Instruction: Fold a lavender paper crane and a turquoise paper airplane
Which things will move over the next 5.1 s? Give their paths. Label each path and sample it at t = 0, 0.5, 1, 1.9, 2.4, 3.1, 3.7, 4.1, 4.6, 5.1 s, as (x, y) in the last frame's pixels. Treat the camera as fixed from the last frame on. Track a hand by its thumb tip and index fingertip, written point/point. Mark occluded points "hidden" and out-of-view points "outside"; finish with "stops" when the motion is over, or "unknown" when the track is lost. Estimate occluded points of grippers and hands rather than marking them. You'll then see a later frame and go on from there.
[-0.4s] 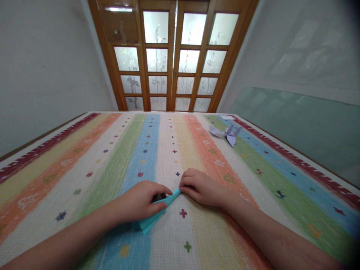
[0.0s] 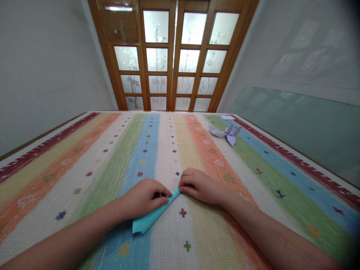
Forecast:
turquoise paper airplane: (156, 212) (160, 209) (162, 209) (179, 191) (181, 189) (180, 190) (184, 186) (181, 189) stops
left hand: (167, 200)/(174, 199) (166, 200)/(174, 199) (165, 199)/(173, 199) (171, 204)/(180, 199) stops
right hand: (181, 190)/(180, 192) (189, 181)/(188, 184) (187, 181)/(187, 184) (186, 182)/(188, 183) (186, 181)/(189, 183) (181, 184)/(183, 185) (179, 190)/(173, 172) (184, 183)/(176, 166) (187, 176)/(179, 165) (191, 173)/(185, 169)

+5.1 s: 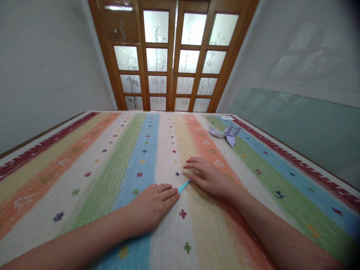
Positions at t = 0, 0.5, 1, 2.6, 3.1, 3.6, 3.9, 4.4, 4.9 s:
turquoise paper airplane: (181, 188) (181, 188) (181, 188) (167, 202) (160, 208) (157, 210) (156, 216) (151, 198) (157, 211)
right hand: (191, 174)/(185, 169) (189, 178)/(190, 181) (192, 175)/(183, 170) (191, 177)/(178, 164) unknown

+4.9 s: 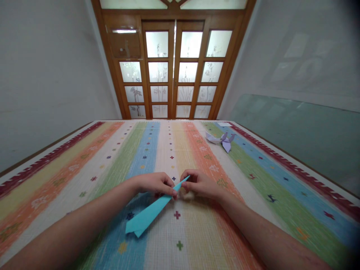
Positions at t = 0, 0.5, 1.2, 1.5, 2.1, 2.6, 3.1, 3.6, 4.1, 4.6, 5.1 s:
turquoise paper airplane: (153, 211) (182, 203) (190, 214) (197, 210) (198, 209) (193, 207) (180, 181) (189, 172) (182, 157) (179, 166) (179, 171)
left hand: (178, 196)/(175, 201) (180, 175)/(179, 182) (180, 182)/(175, 185) (178, 179)/(174, 182) (163, 157)/(163, 164) (178, 175)/(169, 185) (157, 155)/(150, 166) (159, 157)/(160, 154) (157, 156)/(155, 158) (167, 166)/(161, 167) (170, 171)/(168, 172)
right hand: (181, 185)/(181, 184) (176, 185)/(177, 200) (175, 187)/(175, 201) (177, 189)/(178, 201) (180, 186)/(179, 197) (180, 191)/(178, 203) (188, 182)/(192, 191) (198, 170)/(208, 183) (210, 154)/(208, 169) (189, 170)/(185, 168) (186, 173)/(185, 172)

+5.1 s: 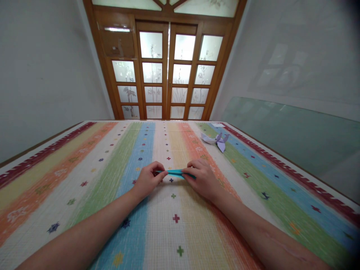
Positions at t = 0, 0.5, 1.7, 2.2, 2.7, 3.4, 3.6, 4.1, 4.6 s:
turquoise paper airplane: (177, 173) (178, 173) (190, 152) (219, 152) (244, 151) stops
left hand: (167, 173)/(165, 173) (166, 176)/(170, 174) (149, 157)/(151, 154) (156, 166)/(160, 164) (158, 170)/(162, 168) (164, 172)/(163, 170) (165, 171)/(162, 169) (165, 168)/(165, 163) (163, 167)/(165, 163)
right hand: (184, 174)/(182, 173) (183, 174)/(183, 175) (197, 158)/(196, 160) unknown

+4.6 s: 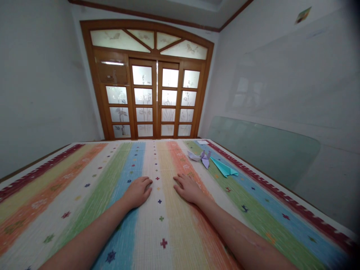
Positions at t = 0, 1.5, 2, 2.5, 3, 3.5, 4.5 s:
pale lavender paper crane: (194, 157) (194, 157) (194, 157) (192, 158) (188, 158) (170, 172) (152, 212)
left hand: (151, 188)/(153, 183) (151, 188)/(153, 183) (151, 188)/(153, 183) (151, 188)/(153, 183) (151, 187)/(153, 183) (151, 190)/(153, 183) (157, 200)/(160, 190)
right hand: (175, 186)/(174, 178) (176, 183)/(176, 176) (195, 165)/(195, 163) (196, 164)/(197, 162) (191, 166)/(190, 164) (181, 171)/(174, 167) (158, 202)/(154, 196)

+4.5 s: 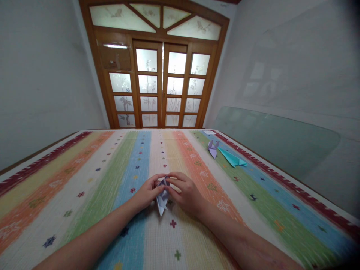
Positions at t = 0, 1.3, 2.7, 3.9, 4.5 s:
pale lavender paper crane: (163, 197) (160, 191) (166, 186) (172, 178) (173, 182)
left hand: (167, 186)/(168, 177) (162, 185)/(166, 181) (163, 180)/(167, 176) (153, 183)/(156, 183) (161, 202)/(169, 199)
right hand: (168, 187)/(163, 182) (170, 188)/(169, 191) (168, 181)/(164, 175) (176, 175)/(171, 173) (176, 176)/(172, 170)

